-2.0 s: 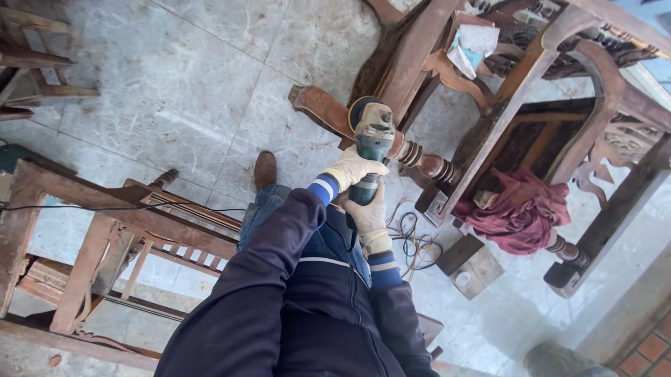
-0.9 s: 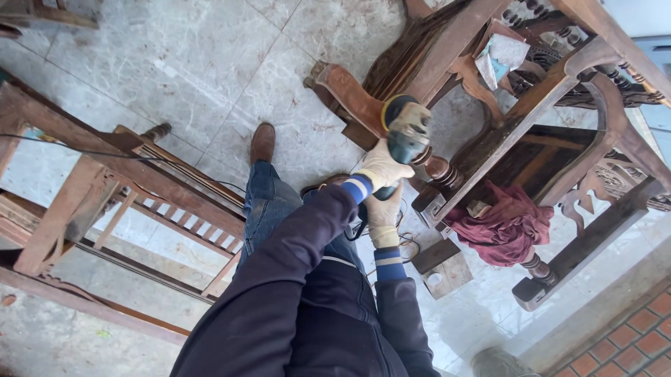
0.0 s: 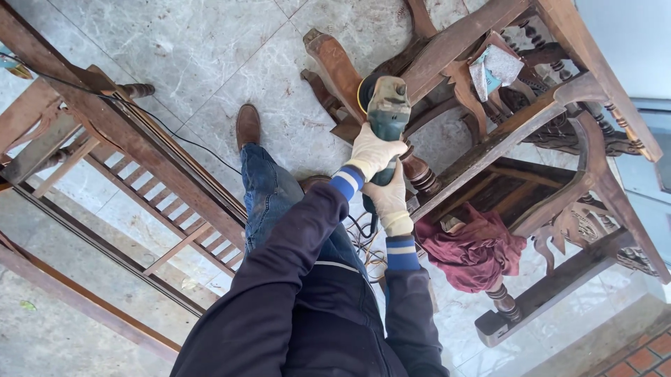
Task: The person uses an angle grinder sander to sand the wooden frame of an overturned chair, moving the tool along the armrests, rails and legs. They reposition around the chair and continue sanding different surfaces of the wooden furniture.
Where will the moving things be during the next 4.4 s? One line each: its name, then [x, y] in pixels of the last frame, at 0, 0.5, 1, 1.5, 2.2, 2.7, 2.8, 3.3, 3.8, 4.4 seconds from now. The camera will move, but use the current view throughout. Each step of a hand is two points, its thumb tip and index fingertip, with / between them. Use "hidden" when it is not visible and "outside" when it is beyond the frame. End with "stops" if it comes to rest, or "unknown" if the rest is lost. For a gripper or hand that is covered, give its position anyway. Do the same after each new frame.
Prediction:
teal angle grinder with yellow sanding pad: [387, 123] [396, 158] [358, 157] [363, 183] [330, 147] [354, 170] [345, 163] [352, 160] [354, 151] [378, 172]
left hand: [403, 145]/[377, 128] [403, 185]/[387, 161] [365, 184]/[356, 162] [362, 210]/[360, 168] [338, 173]/[332, 151] [355, 197]/[349, 172] [348, 192]/[341, 167] [357, 186]/[349, 161] [359, 179]/[348, 153] [377, 201]/[370, 170]
right hand: [356, 182]/[391, 154] [353, 202]/[389, 185] [312, 198]/[351, 181] [311, 213]/[351, 208] [286, 188]/[329, 173] [302, 202]/[339, 194] [295, 198]/[334, 189] [306, 193]/[341, 182] [304, 189]/[344, 179] [323, 201]/[360, 196]

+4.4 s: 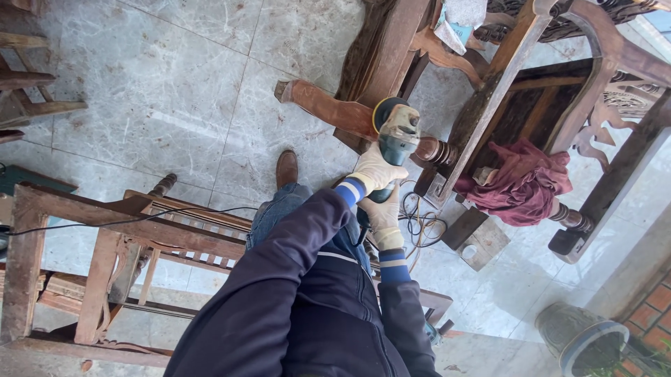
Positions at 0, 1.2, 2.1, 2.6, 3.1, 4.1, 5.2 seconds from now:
teal angle grinder with yellow sanding pad: [395, 146] [404, 151] [348, 134] [394, 144] [389, 143] [366, 155] [350, 128]
left hand: [406, 174]/[386, 147] [414, 178]/[392, 144] [367, 157]/[349, 139] [404, 169]/[385, 145] [402, 170]/[386, 147] [379, 181]/[365, 161] [361, 153]/[348, 136]
right hand: [356, 196]/[388, 175] [365, 198]/[391, 179] [325, 193]/[352, 164] [356, 195]/[385, 174] [353, 195]/[379, 174] [334, 206]/[363, 184] [316, 177]/[344, 159]

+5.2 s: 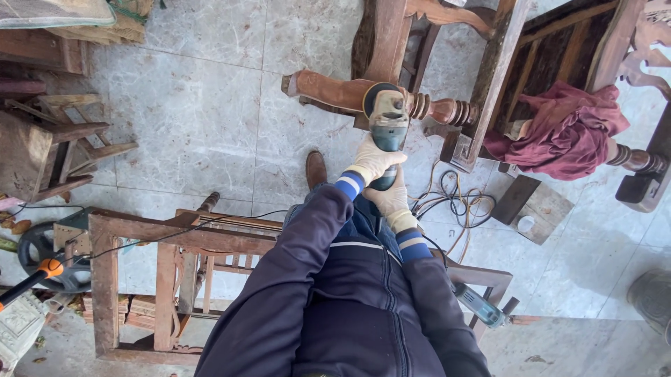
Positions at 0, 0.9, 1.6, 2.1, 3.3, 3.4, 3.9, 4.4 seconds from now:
teal angle grinder with yellow sanding pad: [388, 132] [355, 138] [336, 138] [391, 135] [539, 161] [563, 160] [606, 139] [628, 102]
left hand: [404, 155]/[387, 140] [376, 160]/[362, 142] [358, 156]/[350, 147] [408, 160]/[389, 142] [583, 186]/[553, 164] [605, 184]/[566, 161] [643, 157]/[595, 142] outside/[625, 106]
right hand: [362, 188]/[387, 164] [341, 199]/[367, 163] [334, 200]/[358, 160] [362, 192]/[388, 168] [531, 222]/[560, 182] [551, 225]/[567, 188] [602, 206]/[608, 166] [658, 169]/[644, 126]

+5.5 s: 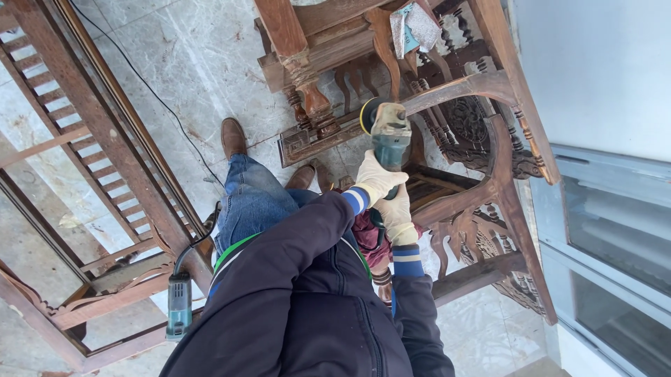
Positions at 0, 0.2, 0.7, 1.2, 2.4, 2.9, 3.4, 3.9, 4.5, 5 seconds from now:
teal angle grinder with yellow sanding pad: [389, 143] [391, 143] [392, 143] [378, 145] [446, 127] [451, 129] [388, 160] [401, 145] [405, 143] [400, 147]
left hand: [404, 176]/[379, 156] [405, 175]/[380, 155] [408, 174]/[381, 154] [399, 182]/[370, 155] [455, 161]/[432, 133] [457, 165]/[436, 136] [403, 195]/[380, 168] [412, 183]/[389, 156] [417, 181]/[394, 155] [413, 185]/[389, 158]
right hand: [366, 196]/[387, 170] [366, 197]/[388, 172] [369, 197]/[390, 171] [361, 201]/[379, 173] [413, 174]/[432, 157] [411, 175]/[434, 159] [364, 213]/[387, 185] [371, 198]/[394, 175] stops

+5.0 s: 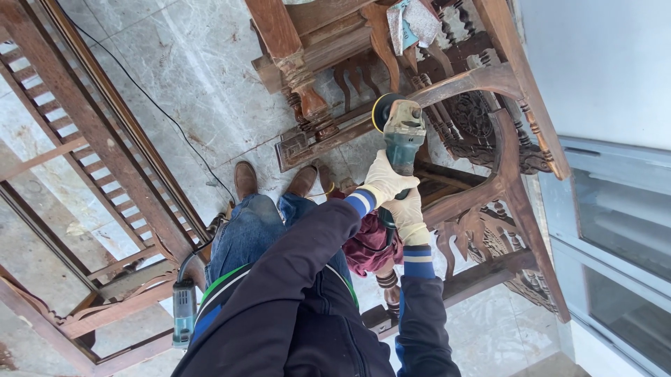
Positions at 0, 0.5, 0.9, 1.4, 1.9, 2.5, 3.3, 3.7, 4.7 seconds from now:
teal angle grinder with yellow sanding pad: [402, 142] [372, 170] [366, 173] [333, 169] [321, 180] [316, 185] [350, 174] [334, 187] [366, 178]
left hand: [417, 180]/[391, 154] [389, 205]/[365, 178] [381, 211]/[357, 184] [354, 207]/[329, 182] [342, 217]/[319, 191] [335, 224]/[312, 195] [361, 215]/[340, 187] [349, 226]/[327, 198] [379, 219]/[355, 191]
right hand: [376, 196]/[395, 174] [351, 224]/[371, 195] [342, 224]/[361, 200] [320, 226]/[338, 196] [308, 238]/[328, 205] [301, 240]/[319, 214] [328, 227]/[345, 204] [318, 242]/[335, 219] [345, 229]/[365, 205]

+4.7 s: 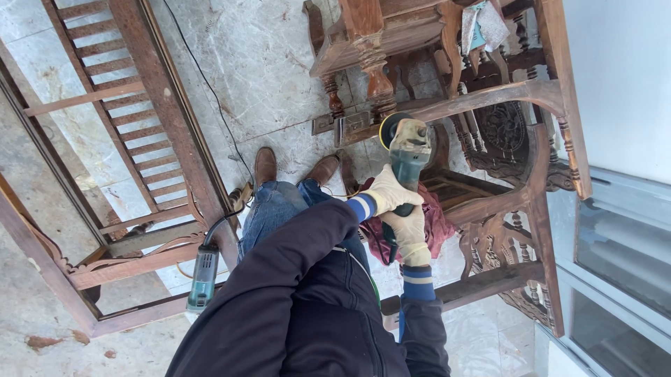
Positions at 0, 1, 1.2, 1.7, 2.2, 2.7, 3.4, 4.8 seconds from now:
teal angle grinder with yellow sanding pad: [408, 159] [375, 176] [362, 181] [367, 183] [368, 187] [361, 182] [379, 162] [350, 65]
left hand: [421, 200]/[395, 172] [392, 216]/[365, 188] [379, 220]/[354, 194] [379, 221]/[356, 188] [382, 225]/[362, 194] [379, 219]/[358, 190] [391, 201]/[368, 173] [340, 116]/[351, 93]
right hand: [378, 209]/[399, 189] [355, 230]/[371, 210] [345, 235]/[361, 214] [344, 233]/[361, 213] [343, 238]/[364, 211] [342, 235]/[363, 208] [350, 211]/[370, 187] [293, 108]/[354, 109]

